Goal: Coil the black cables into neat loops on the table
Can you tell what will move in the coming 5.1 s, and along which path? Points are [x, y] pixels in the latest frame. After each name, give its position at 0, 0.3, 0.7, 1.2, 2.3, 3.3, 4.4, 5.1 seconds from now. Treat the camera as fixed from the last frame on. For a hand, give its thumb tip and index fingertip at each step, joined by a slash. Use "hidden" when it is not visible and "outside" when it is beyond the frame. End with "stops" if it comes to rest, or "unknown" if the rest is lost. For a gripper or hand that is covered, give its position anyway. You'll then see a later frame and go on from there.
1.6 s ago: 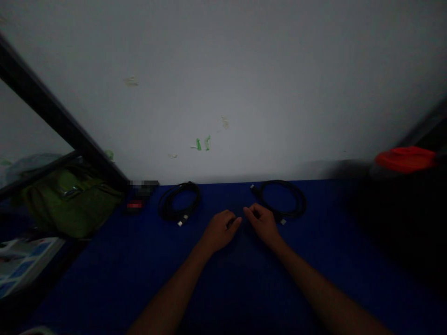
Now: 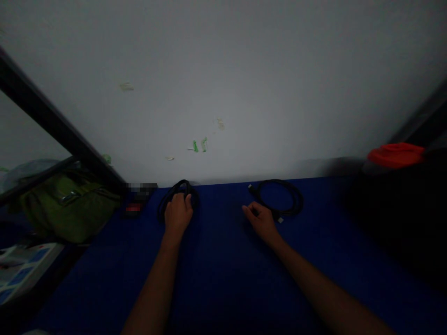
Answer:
thin black coiled cable: [180, 199] [189, 192] [220, 205] [222, 207] [223, 207] [223, 209] [223, 200] [261, 185]
left hand: [189, 195]/[187, 198] [206, 197]/[205, 198] [234, 215]/[232, 216] [234, 213]/[235, 219] [234, 213]/[233, 218] [237, 217]/[234, 221] [235, 218]/[232, 222] [242, 221]/[239, 203]
right hand: [244, 206]/[250, 216] [242, 207]/[245, 215] [238, 210]/[237, 219] [238, 213]/[239, 221] [237, 219]/[238, 221] [241, 216]/[239, 218] [242, 208]/[238, 214] [252, 204]/[248, 208]

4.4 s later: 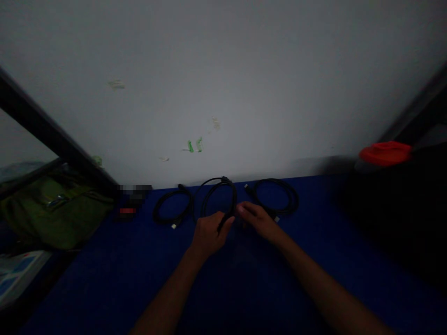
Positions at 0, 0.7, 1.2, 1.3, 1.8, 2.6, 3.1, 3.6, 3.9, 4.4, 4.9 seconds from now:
thin black coiled cable: [219, 201] [258, 186] [268, 188] [268, 189] [258, 189] [212, 190] [215, 193] [215, 195] [213, 197] [212, 191] [207, 191]
left hand: [232, 219]/[229, 223] [238, 222]/[235, 204] [231, 217]/[229, 214] [231, 216]/[229, 214] [221, 207]/[221, 208] [225, 215]/[228, 218] [225, 219]/[228, 219] [227, 218]/[227, 220] [227, 217]/[228, 219] [226, 214]/[226, 212] [189, 201]/[199, 209]
right hand: [238, 209]/[234, 214] [248, 205]/[244, 208] [256, 204]/[256, 205] [256, 205]/[257, 206] [249, 209]/[250, 211] [233, 220]/[231, 219] [235, 213]/[234, 217] [233, 215]/[236, 218] [238, 215]/[236, 218] [240, 213]/[240, 214] [229, 223]/[229, 214]

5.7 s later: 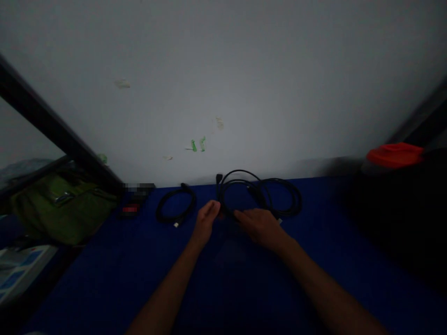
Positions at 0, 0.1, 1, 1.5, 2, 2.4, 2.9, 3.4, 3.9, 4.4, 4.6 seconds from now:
thin black coiled cable: [242, 195] [256, 191] [270, 194] stops
thick black coiled cable: [175, 205] [175, 205] [175, 205] [176, 206] [215, 208] stops
left hand: [219, 202]/[223, 211] [221, 203]/[224, 211] [228, 213]/[223, 220] [195, 215]/[189, 211] [226, 222]/[230, 213] [234, 224]/[235, 215] [229, 214]/[226, 227] [232, 216]/[229, 225] [232, 216]/[227, 229] [231, 215]/[230, 225] [232, 215]/[229, 226]
right hand: [241, 222]/[236, 216] [250, 210]/[245, 203] [254, 203]/[255, 194] [248, 206]/[247, 204] [238, 214]/[239, 215] [234, 220]/[234, 224] [233, 224]/[232, 226] [234, 220]/[235, 227] [236, 226]/[236, 227] [234, 216]/[232, 225] [233, 219]/[234, 224]

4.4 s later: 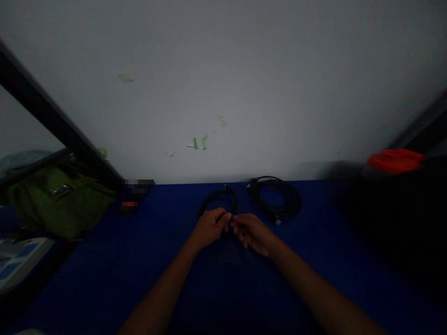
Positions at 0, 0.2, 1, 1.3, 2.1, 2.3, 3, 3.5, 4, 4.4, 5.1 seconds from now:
left hand: [231, 214]/[229, 224] [232, 214]/[228, 225] [230, 213]/[225, 225] [231, 213]/[228, 224] [231, 213]/[225, 227] [229, 210]/[223, 225] [223, 206]/[213, 219] [232, 219]/[220, 234] [238, 231]/[235, 221] [239, 236]/[239, 227] [235, 229]/[235, 226]
right hand: [234, 215]/[232, 224] [233, 218]/[234, 223] [232, 222]/[233, 224] [232, 217]/[232, 225] [234, 218]/[233, 222] [239, 211]/[238, 215] [239, 220]/[241, 222] [241, 207]/[244, 217] [236, 214]/[238, 221] [238, 207]/[240, 216] [235, 217]/[240, 223]

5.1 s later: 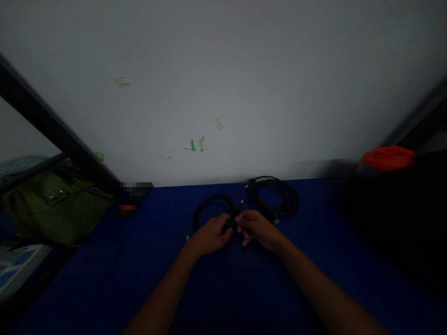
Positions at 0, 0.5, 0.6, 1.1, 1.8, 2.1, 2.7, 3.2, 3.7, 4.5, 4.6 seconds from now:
thick black coiled cable: [214, 216] [211, 216] [211, 215] [213, 208] [212, 213] [211, 213] [210, 214] [201, 198] [224, 204] [271, 198] [271, 198]
left hand: [234, 229]/[234, 227] [229, 216]/[226, 225] [229, 215]/[225, 224] [231, 215]/[228, 223] [229, 214]/[226, 225] [230, 215]/[227, 225] [226, 210]/[224, 225] [208, 198]/[202, 211] [208, 202]/[201, 221] [218, 202]/[219, 208] [218, 202]/[218, 208]
right hand: [233, 218]/[238, 224] [235, 222]/[231, 223] [235, 222]/[230, 222] [232, 216]/[234, 226] [235, 223]/[233, 224] [233, 221]/[233, 223] [236, 212]/[238, 217] [236, 228]/[237, 230] [218, 242]/[224, 237] [255, 203]/[260, 203] [256, 204]/[260, 203]

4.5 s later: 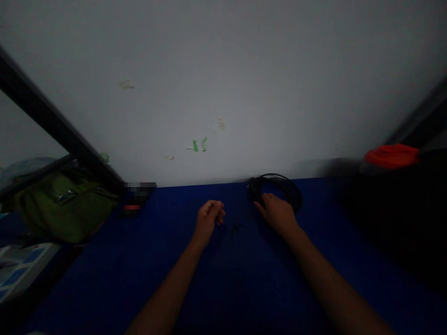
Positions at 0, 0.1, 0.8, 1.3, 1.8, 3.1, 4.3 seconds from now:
thick black coiled cable: [274, 197] [274, 197] [273, 195] [273, 195] [272, 196] [228, 202] [225, 208]
left hand: [221, 201]/[222, 207] [221, 201]/[221, 207] [227, 207]/[226, 217] [232, 213]/[228, 222] [233, 213]/[228, 223] [208, 195]/[210, 204] [218, 204]/[218, 208]
right hand: [257, 202]/[263, 203] [258, 203]/[262, 202] [237, 217]/[237, 216] [236, 220]/[238, 221] [251, 206]/[260, 189] [232, 224]/[225, 221] [234, 218]/[229, 217]

